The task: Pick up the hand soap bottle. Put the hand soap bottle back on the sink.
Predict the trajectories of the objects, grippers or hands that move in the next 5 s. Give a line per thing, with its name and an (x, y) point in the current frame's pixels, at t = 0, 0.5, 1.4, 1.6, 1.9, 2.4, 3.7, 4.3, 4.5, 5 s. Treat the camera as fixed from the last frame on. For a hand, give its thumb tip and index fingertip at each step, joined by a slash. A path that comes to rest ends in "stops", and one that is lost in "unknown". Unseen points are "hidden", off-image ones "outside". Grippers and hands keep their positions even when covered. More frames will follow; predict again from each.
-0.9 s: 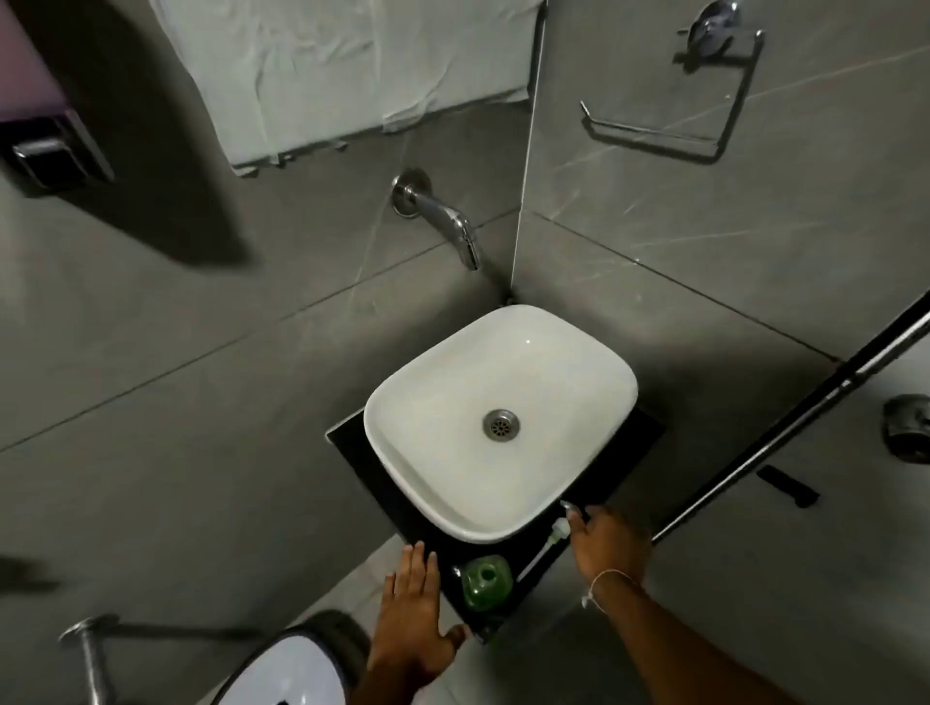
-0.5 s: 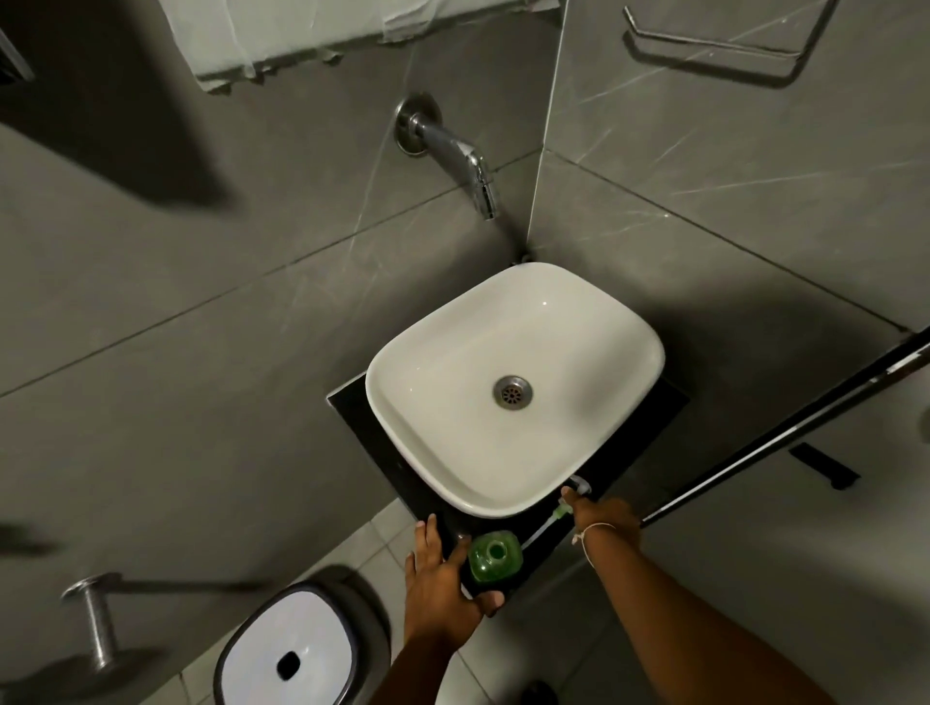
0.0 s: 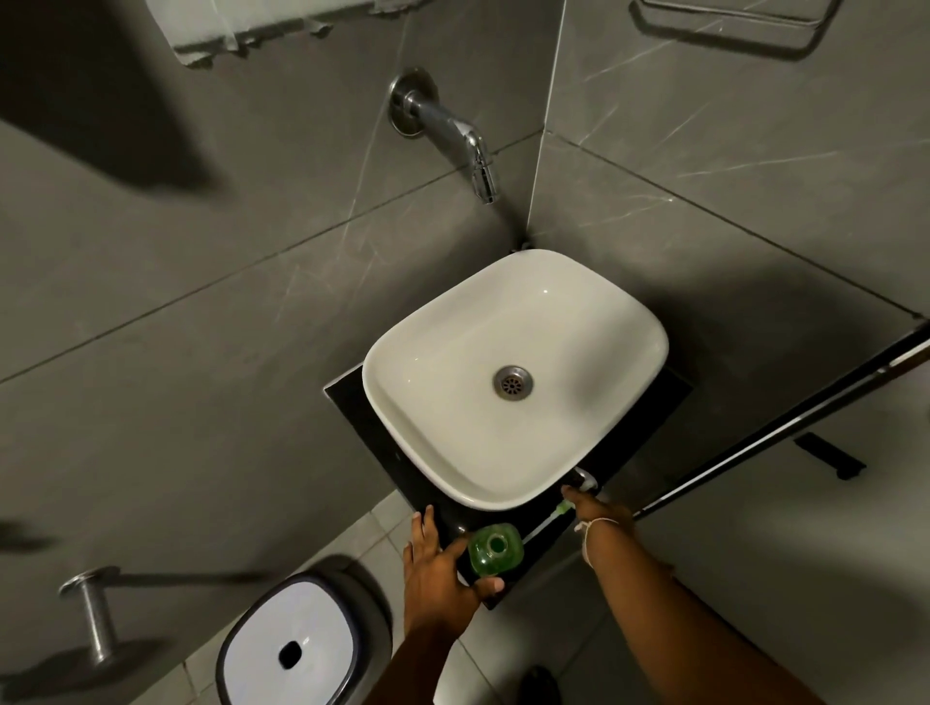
white soap pump with tube: (571, 497) (549, 510) (497, 536) (497, 536) (500, 540) (502, 543) (500, 539) (501, 547) stops
left hand: (505, 583)/(481, 538) (503, 581)/(480, 534) (487, 578)/(474, 539) (491, 576)/(474, 533) (483, 578)/(472, 542) (487, 580)/(475, 542) (492, 576)/(474, 537) (481, 577)/(470, 549) (494, 580)/(475, 540) (492, 580)/(473, 541)
right hand: (557, 487)/(579, 515) (534, 531)/(547, 518) (470, 553)/(507, 550) (473, 558)/(497, 532) (465, 556)/(503, 547) (464, 560)/(498, 534) (475, 562)/(491, 528) (464, 558)/(500, 547) (483, 562)/(491, 528) (483, 564)/(497, 546)

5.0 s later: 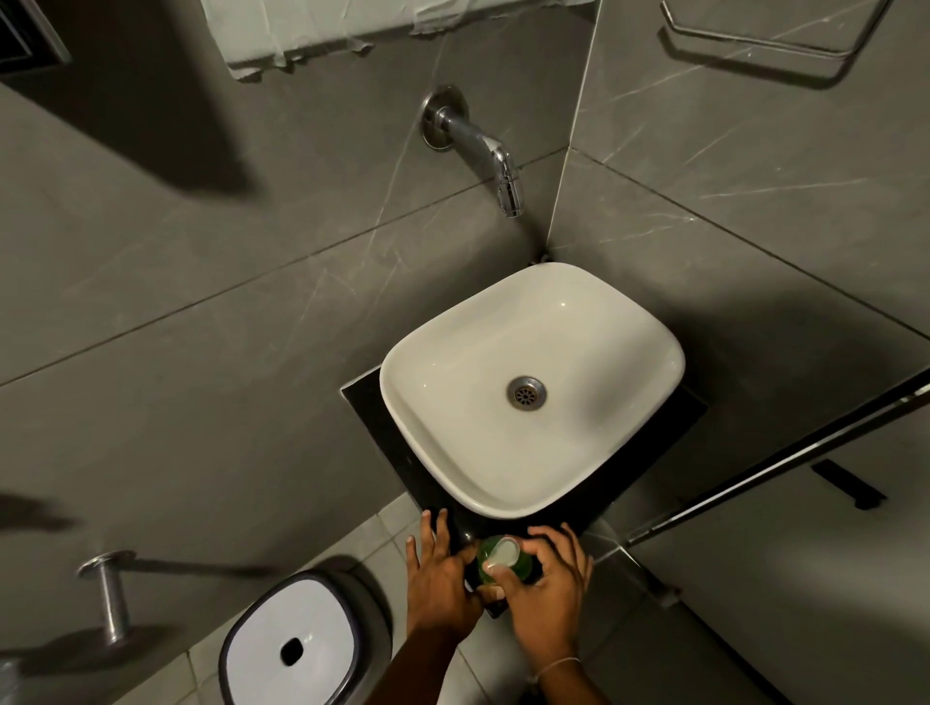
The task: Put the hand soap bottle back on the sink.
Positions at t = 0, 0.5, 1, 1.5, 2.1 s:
left hand: (497, 588)/(480, 548) (484, 584)/(478, 555) (475, 574)/(475, 561) (482, 572)/(482, 551) (506, 589)/(486, 540)
right hand: (489, 571)/(504, 553) (474, 563)/(512, 551) (474, 554)/(515, 551) (477, 583)/(504, 545) (505, 585)/(500, 533)

